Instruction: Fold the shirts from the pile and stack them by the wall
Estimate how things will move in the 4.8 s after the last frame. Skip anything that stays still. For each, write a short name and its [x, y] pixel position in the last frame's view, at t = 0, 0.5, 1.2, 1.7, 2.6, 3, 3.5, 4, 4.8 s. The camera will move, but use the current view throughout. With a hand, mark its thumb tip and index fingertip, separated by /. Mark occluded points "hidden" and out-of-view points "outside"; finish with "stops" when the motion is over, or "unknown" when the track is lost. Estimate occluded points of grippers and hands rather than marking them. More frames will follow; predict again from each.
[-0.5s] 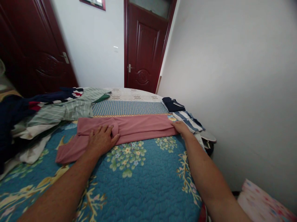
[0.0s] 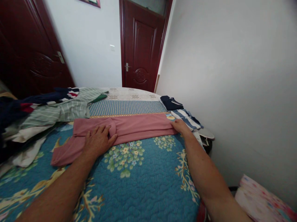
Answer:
pink shirt: [123, 130] [123, 130] [123, 130] [121, 130] [117, 132] [116, 132] [117, 132] [116, 132] [109, 132]
left hand: [116, 135]/[111, 126] [115, 135]/[111, 126] [115, 135]/[110, 126] [115, 135]/[111, 127] [115, 136]/[111, 128] [115, 136]/[111, 128] [115, 136]/[111, 128] [115, 135]/[113, 124] [137, 148]/[138, 138]

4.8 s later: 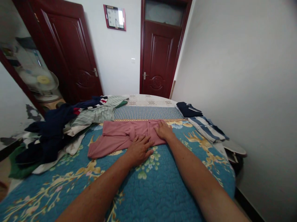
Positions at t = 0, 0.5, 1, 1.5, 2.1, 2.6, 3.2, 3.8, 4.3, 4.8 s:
pink shirt: [129, 134] [129, 133] [129, 134] [133, 134] [131, 135] [121, 135] stops
left hand: [153, 152]/[155, 142] [153, 152]/[156, 142] [152, 152]/[154, 143] [114, 140]/[116, 138] [116, 141]/[119, 140] [116, 143]/[118, 142] [131, 147]/[132, 139] [126, 142]/[129, 141] [132, 144]/[131, 134] [131, 146]/[131, 135]
right hand: [155, 127]/[158, 122] [156, 121]/[160, 120] [160, 134]/[165, 127] [167, 131]/[168, 128] [156, 122]/[158, 125] [130, 131]/[128, 131] [141, 129]/[139, 120] [133, 134]/[134, 127] [130, 138]/[131, 130] [135, 126]/[142, 122]

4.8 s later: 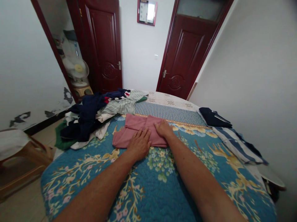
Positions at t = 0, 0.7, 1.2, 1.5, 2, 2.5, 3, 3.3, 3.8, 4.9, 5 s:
pink shirt: [140, 128] [141, 128] [144, 128] [141, 130] [157, 135] [161, 136] [146, 137] [148, 135] [148, 133] [151, 133] [151, 133]
left hand: [150, 142]/[151, 131] [150, 142]/[147, 131] [145, 137]/[143, 138] [128, 125]/[125, 125] [124, 128]/[123, 132] [130, 130]/[129, 134] [131, 129]/[133, 133] [137, 131]/[137, 129] [135, 145]/[136, 145] [141, 136]/[141, 129] [140, 137]/[141, 130]
right hand: [155, 123]/[161, 120] [157, 135]/[162, 129] [162, 128]/[162, 132] [161, 129]/[162, 131] [177, 131]/[178, 134] [178, 127]/[178, 130] [150, 126]/[150, 129] [156, 131]/[155, 128] [146, 150]/[145, 137] [145, 149]/[144, 146] [146, 145]/[144, 144]

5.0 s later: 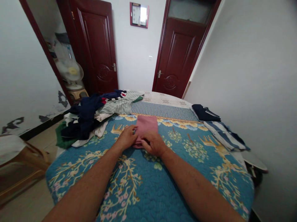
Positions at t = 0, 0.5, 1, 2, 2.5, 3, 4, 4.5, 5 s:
pink shirt: [147, 129] [146, 128] [144, 135] [144, 130] [148, 128] [151, 132] [147, 130] stops
left hand: [137, 133]/[138, 127] [144, 139]/[144, 130] [146, 143]/[140, 128] [144, 141]/[138, 130] [146, 130]/[146, 127] unknown
right hand: [143, 140]/[141, 139] [146, 134]/[148, 125] [138, 124]/[139, 120] [144, 131]/[145, 124] [144, 147]/[147, 131] [148, 155]/[148, 138] [158, 140]/[157, 133] [155, 137]/[155, 130] [153, 135]/[152, 127]

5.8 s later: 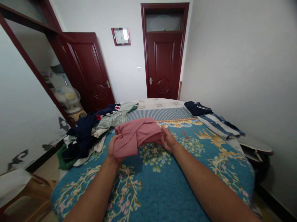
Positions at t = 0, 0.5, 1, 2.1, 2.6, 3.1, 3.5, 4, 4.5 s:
pink shirt: [137, 135] [137, 143] [149, 142] [151, 150] [152, 148] [149, 169] [149, 155] [133, 133] [143, 135]
right hand: [161, 125]/[153, 127] [155, 132]/[150, 132] [159, 134]/[158, 132] [162, 135]/[158, 133] [162, 133]/[160, 131] unknown

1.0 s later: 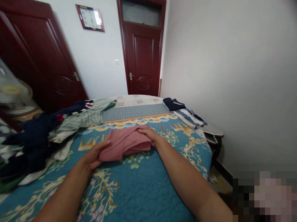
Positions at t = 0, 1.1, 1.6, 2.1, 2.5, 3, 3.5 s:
pink shirt: [126, 142] [128, 150] [129, 147] [126, 169] [126, 155] [107, 134] [119, 135]
left hand: [113, 144]/[116, 138] [118, 148]/[123, 139] [117, 145]/[120, 138] [122, 150]/[128, 149] [119, 143]/[125, 138] [100, 132]/[101, 127] [105, 135]/[107, 130]

